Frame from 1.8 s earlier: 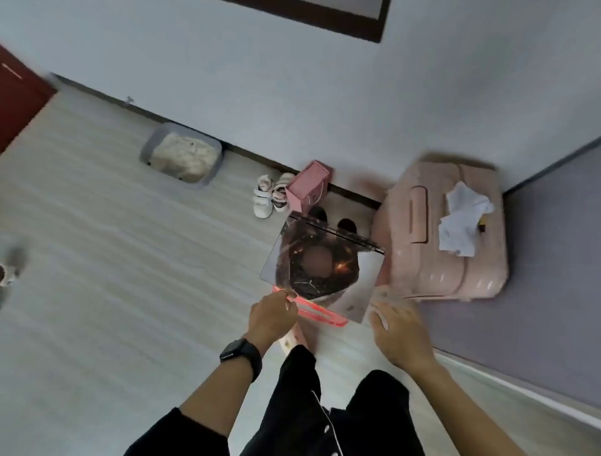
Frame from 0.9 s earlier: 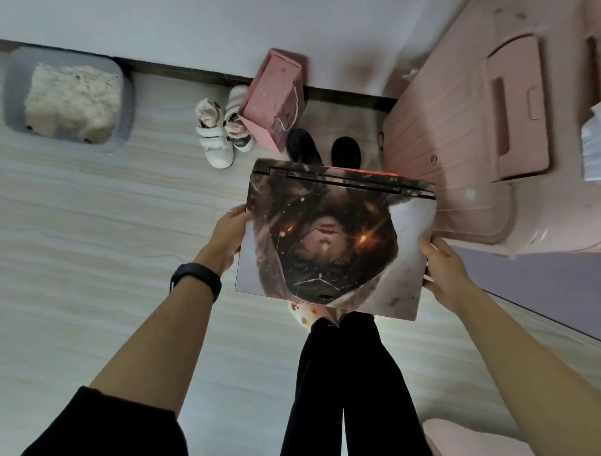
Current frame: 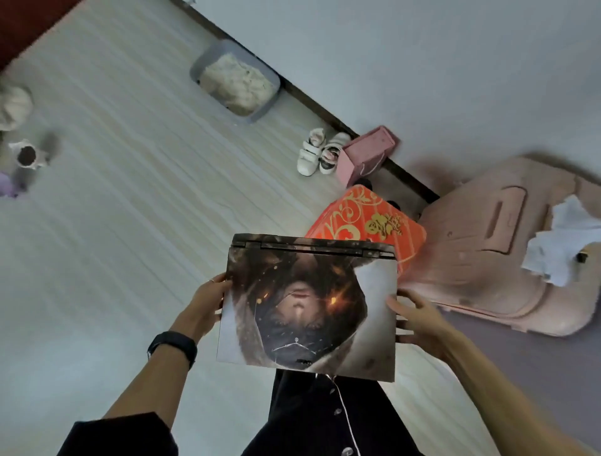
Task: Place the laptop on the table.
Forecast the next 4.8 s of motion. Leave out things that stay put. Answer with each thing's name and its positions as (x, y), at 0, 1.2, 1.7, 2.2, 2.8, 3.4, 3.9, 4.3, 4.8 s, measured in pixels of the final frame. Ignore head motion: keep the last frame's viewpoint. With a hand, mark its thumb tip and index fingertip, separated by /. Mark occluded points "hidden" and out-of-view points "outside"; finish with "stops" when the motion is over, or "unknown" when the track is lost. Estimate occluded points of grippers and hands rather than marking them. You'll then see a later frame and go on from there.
laptop with illustrated lid: (309, 305) outside outside outside outside outside outside outside outside
left hand: (233, 284)/(240, 274) outside outside outside outside outside outside outside outside
right hand: (387, 299)/(386, 292) outside outside outside outside outside outside outside outside

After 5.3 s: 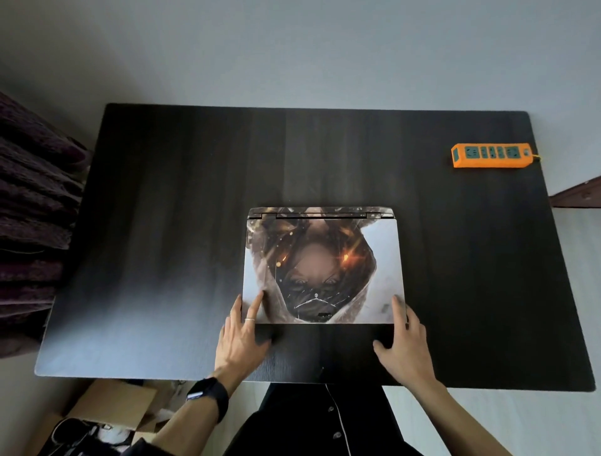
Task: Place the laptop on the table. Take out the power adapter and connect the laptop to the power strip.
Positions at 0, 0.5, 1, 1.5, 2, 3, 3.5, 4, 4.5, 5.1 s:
laptop with illustrated lid: (322, 264) (322, 263) (327, 222) (325, 215) (324, 210) (318, 190) stops
left hand: (274, 341)/(259, 291) (259, 324)/(268, 275) (273, 270)/(275, 226) (272, 260)/(275, 218) (269, 259)/(275, 215) (291, 360)/(283, 329) outside outside outside outside
right hand: (372, 342)/(397, 296) (377, 321)/(394, 276) (378, 270)/(396, 226) (376, 261)/(395, 219) (380, 260)/(397, 221) (357, 375)/(355, 344) outside outside outside outside

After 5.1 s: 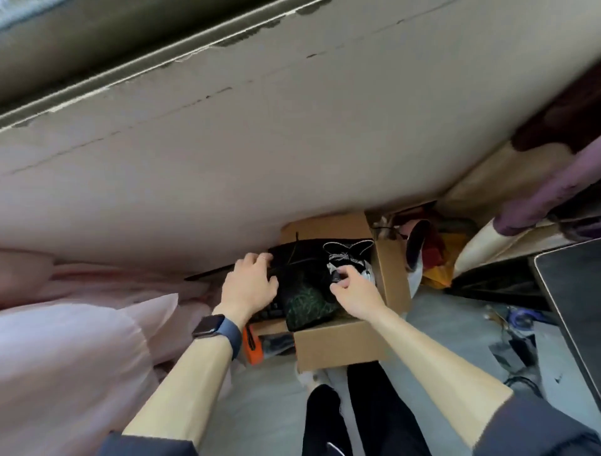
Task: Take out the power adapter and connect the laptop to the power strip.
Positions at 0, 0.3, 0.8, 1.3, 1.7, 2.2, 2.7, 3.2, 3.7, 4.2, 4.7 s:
black power adapter with cables: (324, 275) (324, 275) (333, 297) (356, 308) (355, 310) (373, 272) outside hidden hidden hidden outside
left hand: (274, 275)/(268, 255) (298, 264)/(290, 256) (305, 287)/(299, 294) (293, 259)/(289, 259) (305, 285)/(302, 279) (291, 225)/(302, 200) (568, 281)/outside unknown
right hand: (332, 281)/(336, 268) (319, 275)/(324, 249) (346, 291)/(347, 286) (346, 343)/(378, 361) (353, 339)/(340, 345) (411, 295)/(384, 316) unknown

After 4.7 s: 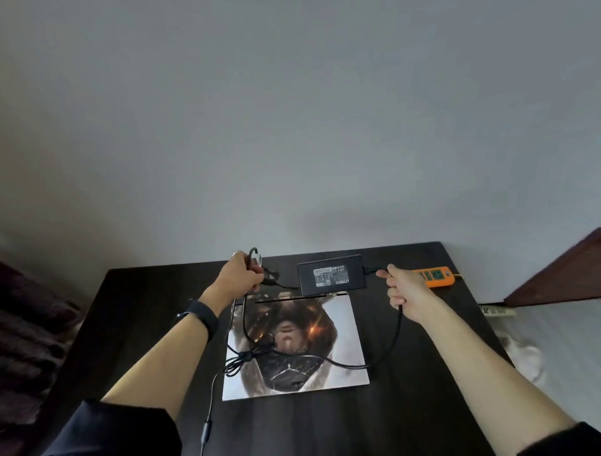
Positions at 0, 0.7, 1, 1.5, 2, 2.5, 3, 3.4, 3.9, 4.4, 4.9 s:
black power adapter with cables: (331, 275) (329, 271) (327, 277) (333, 265) (334, 256) (330, 254) (335, 254) (345, 257) (355, 259) (328, 259) (314, 261)
left hand: (258, 277)/(253, 269) (285, 261)/(279, 260) (285, 265)/(281, 261) (279, 261)/(280, 259) (272, 278)/(269, 271) (330, 329)/(330, 315) (342, 373)/(344, 345) (354, 407)/(351, 369) (331, 417)/(318, 393) (245, 445)/(238, 448) (243, 366)/(240, 374)
right hand: (388, 266)/(375, 276) (372, 258)/(367, 265) (367, 264)/(362, 270) (369, 257)/(371, 255) (366, 297)/(359, 311) (337, 284)/(329, 295) (514, 386)/(515, 381) (494, 450)/(489, 452) (417, 425)/(421, 440) (295, 433)/(297, 435) (263, 392)/(266, 385)

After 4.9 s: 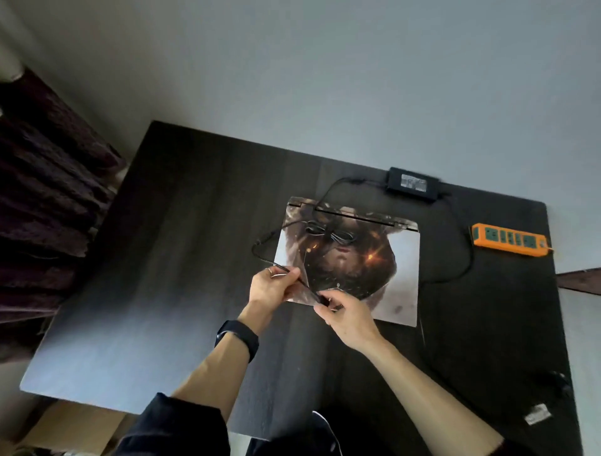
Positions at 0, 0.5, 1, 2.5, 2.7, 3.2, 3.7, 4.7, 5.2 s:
laptop with illustrated lid: (347, 259) (347, 259) (347, 259) (357, 261) (362, 261) (360, 264) (360, 263) (348, 266) (343, 267)
black power adapter with cables: (413, 184) (416, 178) (416, 182) (427, 176) (429, 173) (426, 174) (427, 174) (423, 177) (418, 178)
left hand: (299, 273)/(294, 280) (308, 243)/(311, 251) (317, 174)/(320, 185) (383, 234)/(361, 215) (389, 240)/(367, 215) (387, 242)/(366, 213) (386, 242)/(365, 214) (345, 200)/(345, 193) (331, 202)/(321, 204)
right hand: (316, 305)/(318, 298) (367, 262)/(370, 256) (384, 200)/(384, 196) (404, 197)/(398, 197) (406, 199)/(400, 202) (392, 205)/(383, 205) (384, 231)/(386, 202) (388, 233)/(407, 223) (393, 276)/(418, 281)

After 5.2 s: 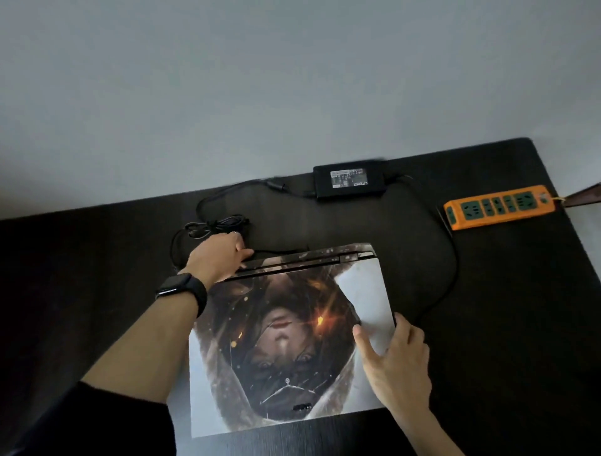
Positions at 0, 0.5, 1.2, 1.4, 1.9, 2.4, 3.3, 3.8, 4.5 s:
laptop with illustrated lid: (289, 337) (287, 334) (278, 333) stops
black power adapter with cables: (348, 179) (351, 179) (350, 183) (350, 183) (378, 187) (429, 197) (453, 196) (439, 192) (378, 177)
left hand: (250, 250)/(239, 257) (220, 231)/(222, 221) (254, 286)/(236, 256) (327, 340)/(317, 299) (430, 405)/(398, 355) outside outside outside (489, 208)/(485, 198)
right hand: (357, 330)/(395, 317) (358, 331)/(397, 330) (352, 333)/(387, 326) (373, 346)/(386, 328) outside outside outside outside (508, 239)/(522, 207)

